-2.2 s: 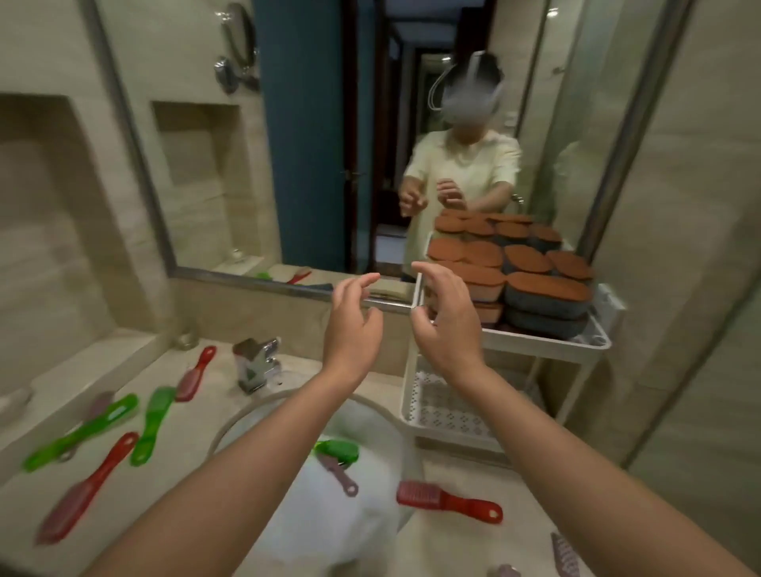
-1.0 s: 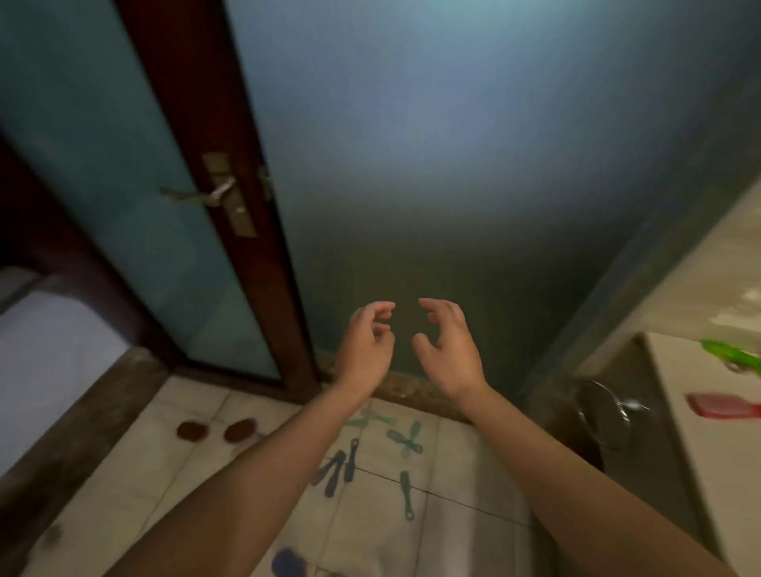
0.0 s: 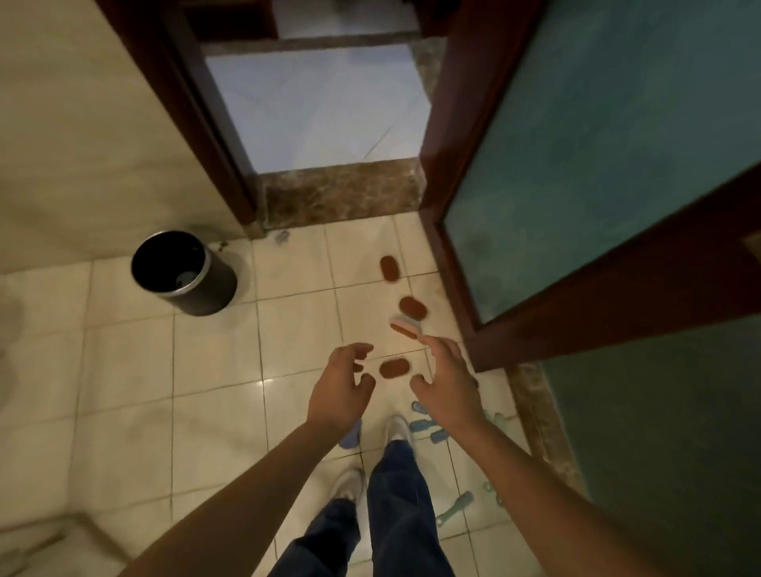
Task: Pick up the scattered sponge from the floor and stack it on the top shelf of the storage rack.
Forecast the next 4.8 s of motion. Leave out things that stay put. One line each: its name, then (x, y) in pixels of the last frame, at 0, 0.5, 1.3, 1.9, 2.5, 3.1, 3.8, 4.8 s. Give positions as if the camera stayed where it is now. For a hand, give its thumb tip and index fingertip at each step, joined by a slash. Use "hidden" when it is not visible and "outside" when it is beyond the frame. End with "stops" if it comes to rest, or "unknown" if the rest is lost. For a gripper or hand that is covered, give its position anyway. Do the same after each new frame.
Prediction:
blue-gray oval sponge with brown top: (351, 435) (351, 435) (352, 424) (361, 411) (361, 379) (360, 380) (383, 346) (520, 284)
pink oval sponge with brown top: (395, 369) (395, 369) (395, 369) (395, 369) (391, 369) (387, 366) (420, 338) (574, 300)
left hand: (366, 372)/(369, 343) (357, 393)/(348, 374) (358, 436)/(341, 413) (372, 416)/(349, 395) (364, 372)/(357, 369) (366, 373)/(353, 374) (378, 335)/(362, 334) (557, 318)/(510, 282)
right hand: (416, 374)/(416, 336) (384, 370)/(381, 348) (360, 415)/(354, 407) (367, 401)/(363, 395) (393, 380)/(387, 357) (382, 361)/(390, 353) (414, 319)/(413, 320) (586, 277)/(579, 298)

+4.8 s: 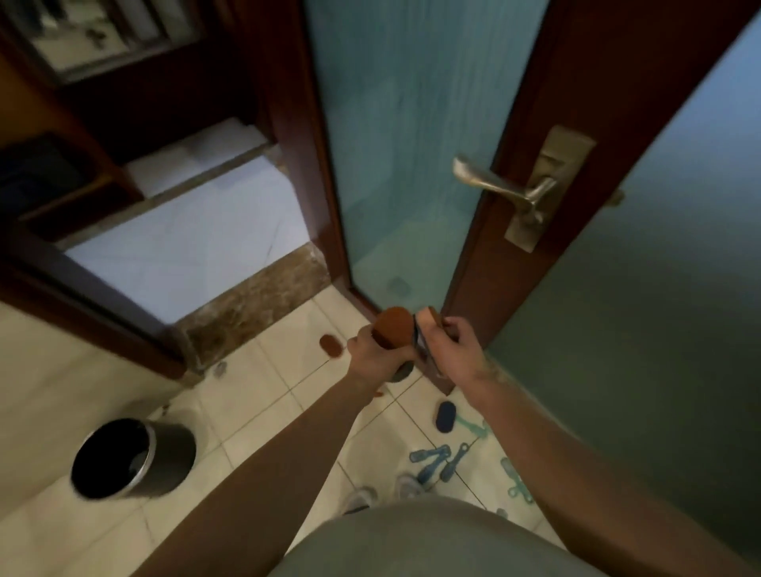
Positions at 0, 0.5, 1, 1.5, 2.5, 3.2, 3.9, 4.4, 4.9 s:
blue-gray oval sponge with brown top: (394, 333) (505, 394) outside hidden hidden hidden hidden hidden hidden
pink oval sponge with brown top: (429, 330) (554, 430) outside hidden hidden hidden hidden hidden hidden
left hand: (421, 351)/(387, 334) (506, 433)/(504, 368) outside unknown
right hand: (423, 312)/(433, 325) (547, 415)/(569, 413) outside unknown

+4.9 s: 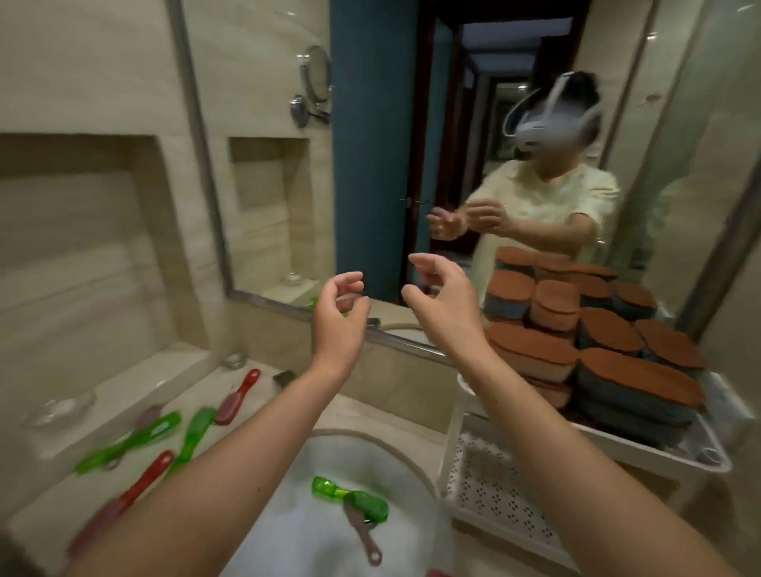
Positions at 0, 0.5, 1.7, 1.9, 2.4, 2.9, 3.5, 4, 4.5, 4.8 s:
left hand: (365, 299)/(362, 276) (30, 493)/(21, 463) unknown
right hand: (408, 287)/(408, 257) (104, 469)/(99, 428) unknown

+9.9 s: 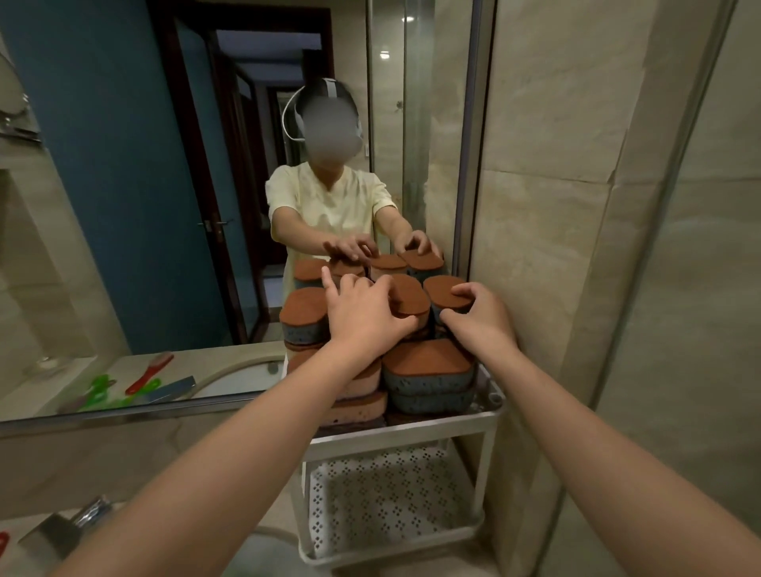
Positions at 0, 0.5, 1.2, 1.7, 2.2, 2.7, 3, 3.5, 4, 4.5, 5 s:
pink oval sponge with brown top: (404, 300) (406, 306) (384, 328) stops
blue-gray oval sponge with brown top: (448, 297) (450, 302) (422, 346) hidden hidden hidden hidden hidden hidden hidden hidden
left hand: (423, 313)/(392, 296) (416, 317)/(385, 290) outside unknown
right hand: (442, 310)/(451, 287) (434, 313)/(450, 291) (41, 425)/(50, 349) unknown

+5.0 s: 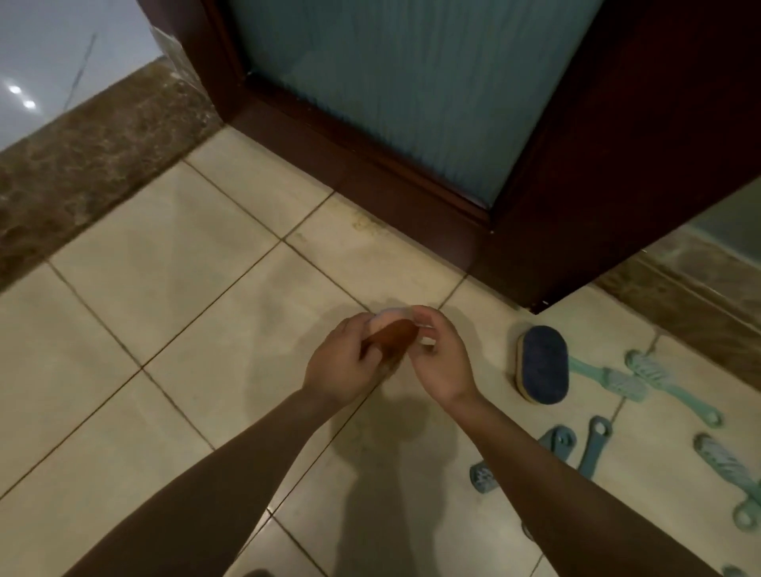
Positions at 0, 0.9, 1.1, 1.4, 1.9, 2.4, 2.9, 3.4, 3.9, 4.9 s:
pink oval sponge with brown top and blue base: (390, 335) (511, 359) (506, 345) (495, 336) (679, 354) hidden hidden hidden hidden hidden
yellow oval sponge with navy and brown faces: (542, 364) (538, 352) (535, 356) (512, 348) (676, 378) hidden hidden hidden hidden hidden
left hand: (380, 343)/(380, 317) (482, 344)/(470, 334) (469, 331)/(462, 319) (458, 318)/(453, 310) (600, 329)/(569, 308) unknown
right hand: (408, 347)/(405, 313) (520, 364)/(556, 330) (548, 351)/(553, 337) (549, 355)/(531, 337) (705, 385)/(726, 361) unknown

